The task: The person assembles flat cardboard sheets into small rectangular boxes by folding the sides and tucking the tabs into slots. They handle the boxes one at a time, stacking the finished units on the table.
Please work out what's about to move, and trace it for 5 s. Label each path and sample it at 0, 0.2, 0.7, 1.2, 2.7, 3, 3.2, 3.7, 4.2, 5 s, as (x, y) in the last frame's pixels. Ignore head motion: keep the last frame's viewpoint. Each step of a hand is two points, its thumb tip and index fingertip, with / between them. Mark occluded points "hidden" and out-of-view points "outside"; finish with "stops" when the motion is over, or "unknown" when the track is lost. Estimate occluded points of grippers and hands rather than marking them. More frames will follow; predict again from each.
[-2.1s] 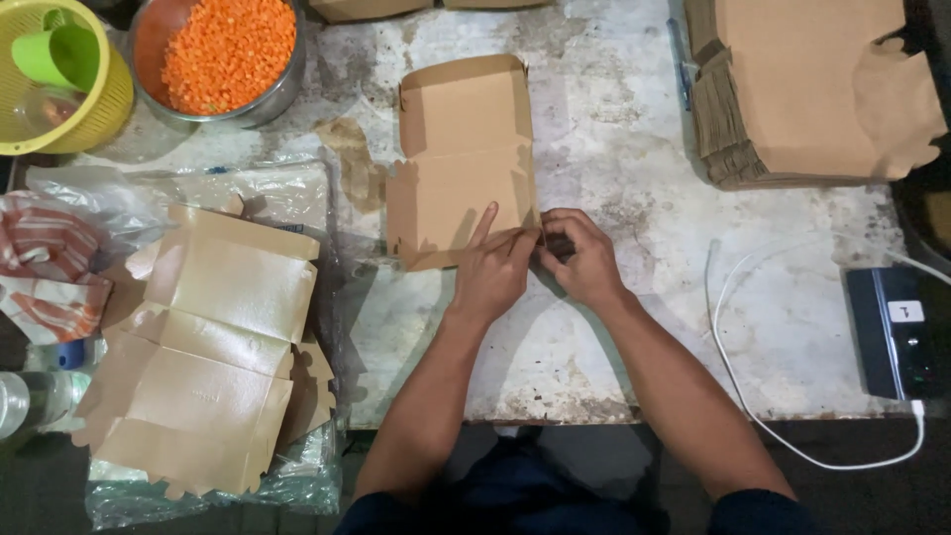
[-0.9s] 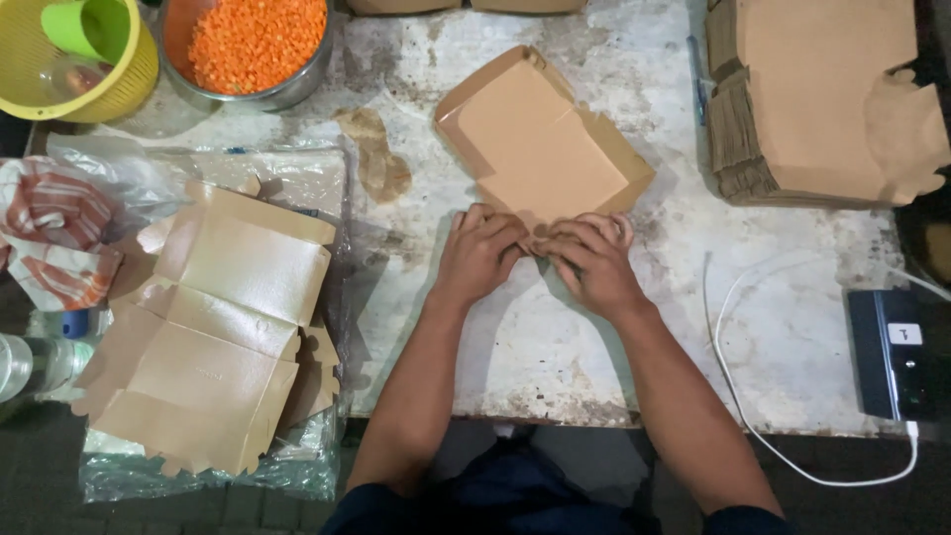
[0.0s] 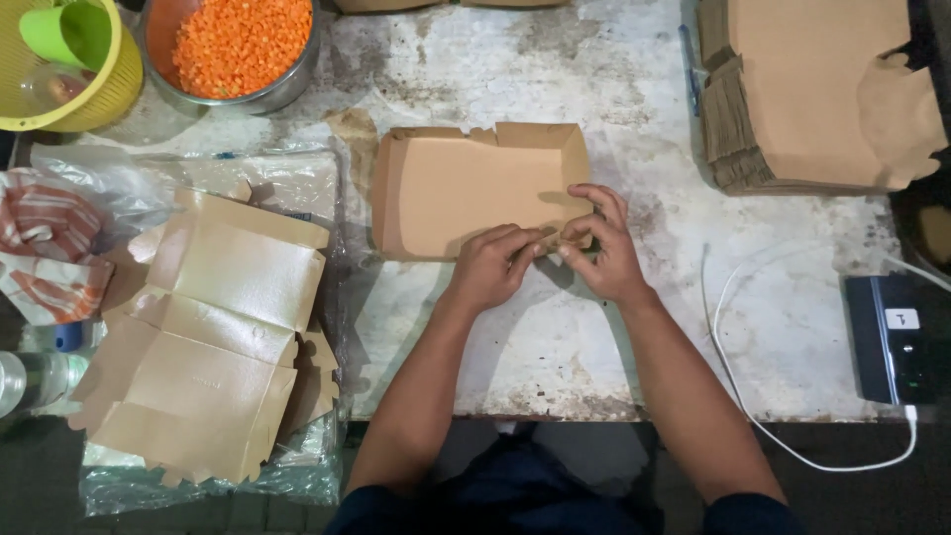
brown cardboard clamshell box: (478, 190) (467, 201) (461, 205) (456, 209) (444, 216) (446, 215) (447, 215) (445, 215) (444, 215) (449, 207)
right hand: (558, 244)/(566, 236) (559, 235)/(574, 225) (550, 238)/(556, 228) (548, 246)/(591, 213) (552, 238)/(564, 240) (553, 237)/(564, 241) (551, 236)/(563, 245) (555, 230)/(564, 247) (550, 245)/(559, 234) (549, 253)/(559, 212)

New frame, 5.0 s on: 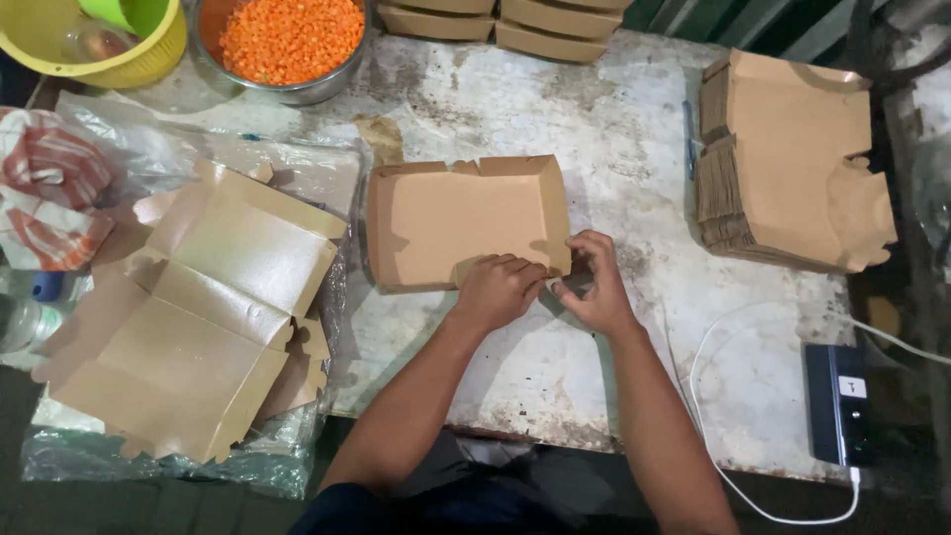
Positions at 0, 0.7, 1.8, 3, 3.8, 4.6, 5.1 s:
brown cardboard clamshell box: (467, 221) (473, 220) (531, 193) (513, 187) (505, 197) (497, 204) (495, 198)
left hand: (537, 278)/(541, 278) (528, 282)/(530, 286) (545, 258)/(545, 253) (547, 241)/(551, 241) (549, 239)/(551, 237) (547, 237)/(548, 230) (545, 236)/(554, 243)
right hand: (553, 280)/(568, 242) (582, 261)/(577, 244) (576, 256)/(583, 228) (568, 226)/(569, 223) (563, 233)/(566, 234) (562, 236)/(563, 235) (554, 241)/(559, 231)

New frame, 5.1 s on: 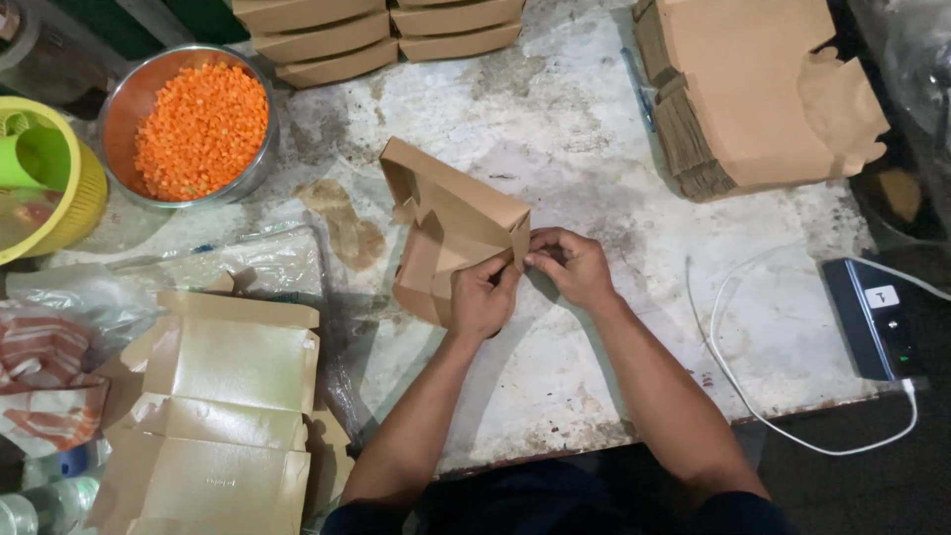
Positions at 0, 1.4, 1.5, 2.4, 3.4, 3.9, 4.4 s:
brown cardboard clamshell box: (453, 235) (492, 207) (512, 204) (569, 203) (578, 198) stops
left hand: (514, 259)/(526, 263) (444, 223)/(427, 204) (469, 237)/(450, 207) (520, 271)/(517, 256) (523, 273)/(530, 274) stops
right hand: (527, 254)/(529, 243) (580, 239)/(584, 227) (524, 281)/(530, 259) (536, 267)/(540, 267) (543, 265)/(543, 272) (549, 270)/(551, 277) (540, 268)/(539, 275)

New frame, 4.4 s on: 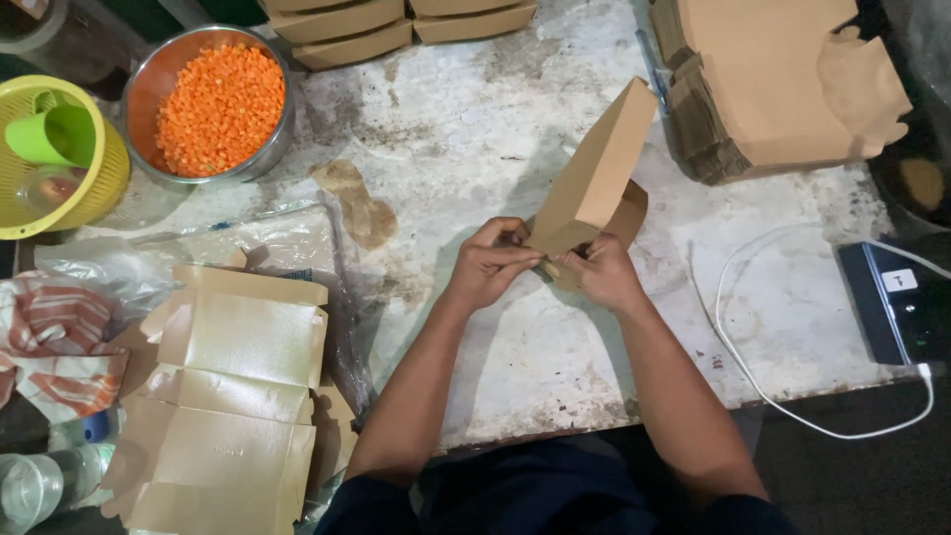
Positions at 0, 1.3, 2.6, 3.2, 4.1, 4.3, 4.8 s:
brown cardboard clamshell box: (594, 183) (595, 188) (602, 184) (537, 177) (536, 196) (519, 198) (566, 211)
left hand: (537, 256)/(542, 252) (526, 246)/(537, 245) (526, 244)/(523, 231) (472, 212)/(473, 199) (502, 215)/(478, 178) (461, 206)/(446, 177) (513, 256)/(505, 195)
right hand: (553, 247)/(552, 254) (549, 248)/(549, 248) (535, 253)/(529, 245) (629, 207)/(655, 178) (614, 210)/(615, 175) (639, 217)/(613, 177) (638, 207)/(635, 174)

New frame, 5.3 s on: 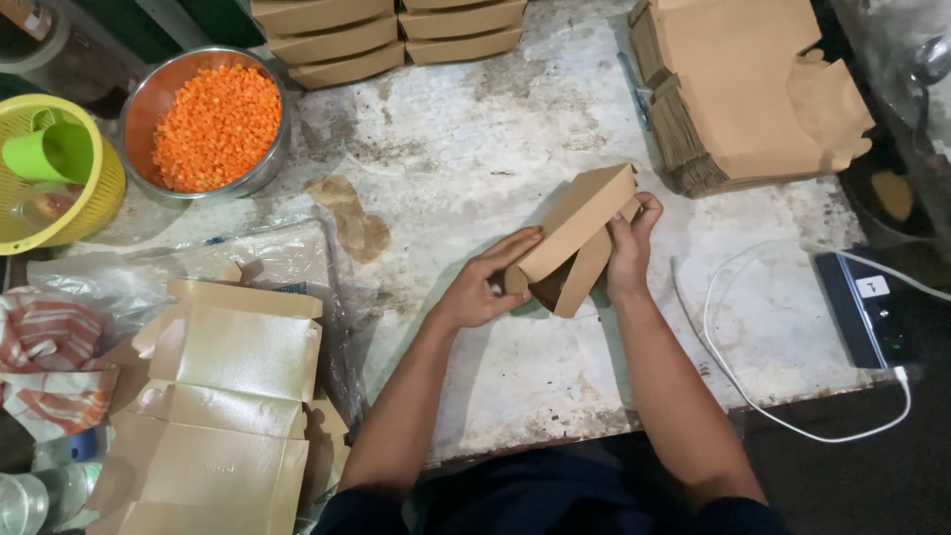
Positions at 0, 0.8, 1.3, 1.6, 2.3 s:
brown cardboard clamshell box: (572, 238) (563, 209) (564, 201) (557, 207) (545, 213)
left hand: (534, 296)/(539, 238) (529, 267)/(524, 232) (531, 267)/(522, 228) (536, 277)/(519, 222) (486, 268)/(512, 248)
right hand: (615, 213)/(639, 199) (529, 274)/(547, 241) (535, 256)/(542, 242) (568, 267)/(595, 224) (556, 246)/(630, 175)

